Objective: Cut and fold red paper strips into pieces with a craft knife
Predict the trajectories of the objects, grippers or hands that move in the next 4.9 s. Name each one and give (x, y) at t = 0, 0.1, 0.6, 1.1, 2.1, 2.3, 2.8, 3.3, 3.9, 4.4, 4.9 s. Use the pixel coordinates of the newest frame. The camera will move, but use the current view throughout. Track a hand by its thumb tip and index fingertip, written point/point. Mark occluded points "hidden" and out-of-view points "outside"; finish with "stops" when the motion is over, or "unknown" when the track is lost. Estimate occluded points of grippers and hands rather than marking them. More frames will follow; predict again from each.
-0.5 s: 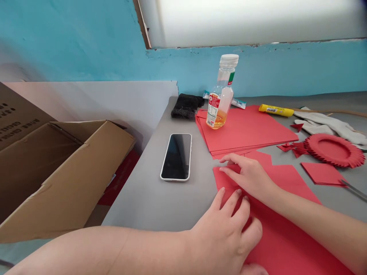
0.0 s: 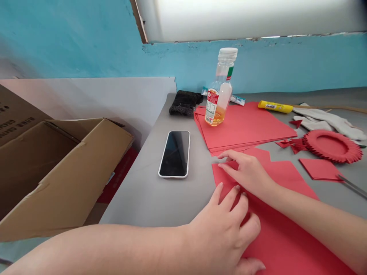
large red paper sheet: (284, 225) (284, 225) (284, 225) (278, 240) (276, 242) (276, 243) (278, 233) (280, 230) (272, 229) (273, 236) (266, 236)
small red paper square: (228, 173) (228, 173) (260, 147) (279, 154) stops
left hand: (268, 269)/(253, 217) (267, 269)/(253, 217) (269, 274)/(258, 209) outside/(256, 214) outside/(257, 212) outside/(254, 205) outside/(245, 196) outside/(246, 198) outside/(250, 194) outside/(248, 194) (260, 222)/(248, 190)
right hand: (224, 164)/(219, 160) (223, 164)/(219, 160) (260, 140)/(257, 139) (253, 214)/(244, 183) (255, 208)/(241, 181) (258, 200)/(241, 180) (241, 182)/(227, 169) (238, 180)/(223, 171) (233, 179)/(221, 173) (265, 177)/(248, 170) (269, 192)/(248, 180)

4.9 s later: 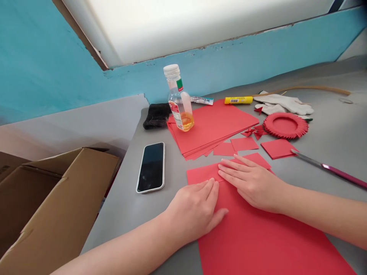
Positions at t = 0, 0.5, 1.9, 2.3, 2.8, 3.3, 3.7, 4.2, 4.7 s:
large red paper sheet: (252, 222) (252, 222) (259, 230) (256, 226) (254, 221) (254, 221) (263, 228) (258, 226) (254, 226)
left hand: (228, 211)/(219, 185) (224, 204)/(218, 171) (226, 215)/(224, 172) (215, 213)/(215, 176) (267, 190)/(240, 158) (217, 191)/(200, 163) (252, 211)/(227, 167) (243, 214)/(224, 165) (247, 196)/(224, 162)
right hand: (236, 181)/(218, 175) (233, 182)/(217, 171) (231, 188)/(218, 164) (247, 176)/(234, 158) (246, 175)/(234, 157) (246, 175)/(235, 156) (229, 187)/(216, 167) (226, 186)/(216, 164) (234, 168)/(227, 160)

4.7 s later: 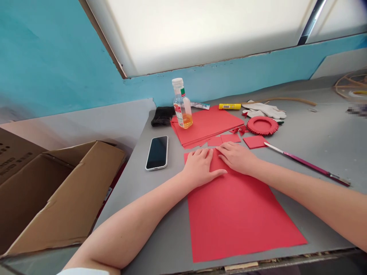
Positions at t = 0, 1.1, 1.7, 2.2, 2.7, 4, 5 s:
large red paper sheet: (235, 200) (233, 195) (237, 191) (237, 191) (237, 191) (237, 191) (232, 192)
small red paper square: (231, 138) (233, 138) (198, 158) (199, 160) (199, 160) (213, 137) (214, 137)
left hand: (228, 171)/(214, 151) (203, 173)/(196, 155) (218, 196)/(213, 173) (216, 195)/(213, 174) stops
right hand: (220, 155)/(217, 150) (231, 143)/(227, 136) (193, 157)/(192, 154) (193, 158)/(193, 155) (193, 158)/(193, 155) (207, 139)/(202, 135) (216, 177)/(205, 159)

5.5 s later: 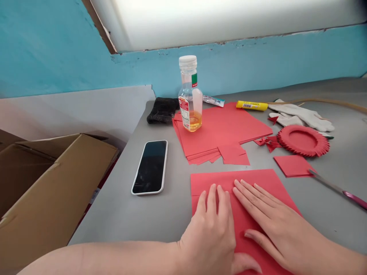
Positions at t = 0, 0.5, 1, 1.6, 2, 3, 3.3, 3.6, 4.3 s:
large red paper sheet: (252, 233) (248, 229) (248, 233) (250, 239) (251, 237) (258, 228) (261, 224) (260, 220) (256, 229)
left hand: (267, 273)/(232, 197) (264, 266)/(234, 195) (264, 272)/(232, 192) (251, 267)/(231, 194) (257, 264)/(232, 194) (260, 266)/(232, 193) (264, 268)/(233, 194) (264, 268)/(231, 194) (257, 249)/(234, 192)
right hand: (248, 224)/(236, 193) (250, 226)/(236, 192) (250, 225)/(235, 192) (248, 219)/(237, 185) (241, 196)/(227, 179) (236, 177)/(218, 174) (226, 173)/(207, 174) (210, 177)/(196, 174) (241, 209)/(227, 183)

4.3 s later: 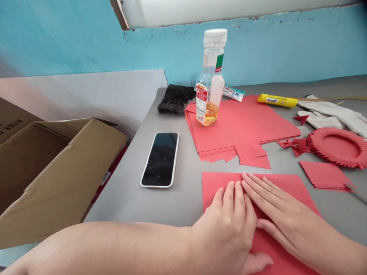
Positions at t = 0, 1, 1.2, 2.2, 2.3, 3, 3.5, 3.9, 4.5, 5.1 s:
large red paper sheet: (270, 238) (276, 243) (277, 242) (283, 254) (284, 258) outside (267, 262) (263, 255) (263, 260) (264, 263)
left hand: (275, 264)/(250, 197) (266, 264)/(247, 195) (266, 264)/(247, 194) (268, 260)/(246, 195) (270, 247)/(249, 190) (257, 236)/(251, 181) unknown
right hand: (257, 216)/(245, 187) (263, 207)/(251, 178) (268, 203)/(259, 176) (307, 198)/(285, 180) (277, 201)/(257, 185) (255, 208)/(246, 173) (276, 205)/(263, 173) (261, 188)/(260, 170) (265, 189)/(256, 174) (277, 192)/(273, 173)

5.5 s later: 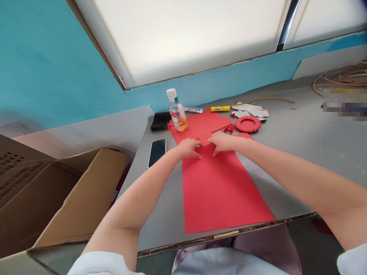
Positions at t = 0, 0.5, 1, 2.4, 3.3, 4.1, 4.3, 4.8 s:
left hand: (202, 158)/(202, 148) (196, 159)/(200, 162) (214, 173)/(207, 158) (223, 188)/(213, 159) (223, 187)/(216, 161) (222, 187)/(214, 159) (213, 184)/(209, 161) (195, 182)/(186, 161)
right hand: (214, 155)/(213, 149) (219, 152)/(218, 158) (214, 165)/(209, 156) (215, 166)/(208, 157) (230, 162)/(221, 151) (220, 178)/(213, 159) stops

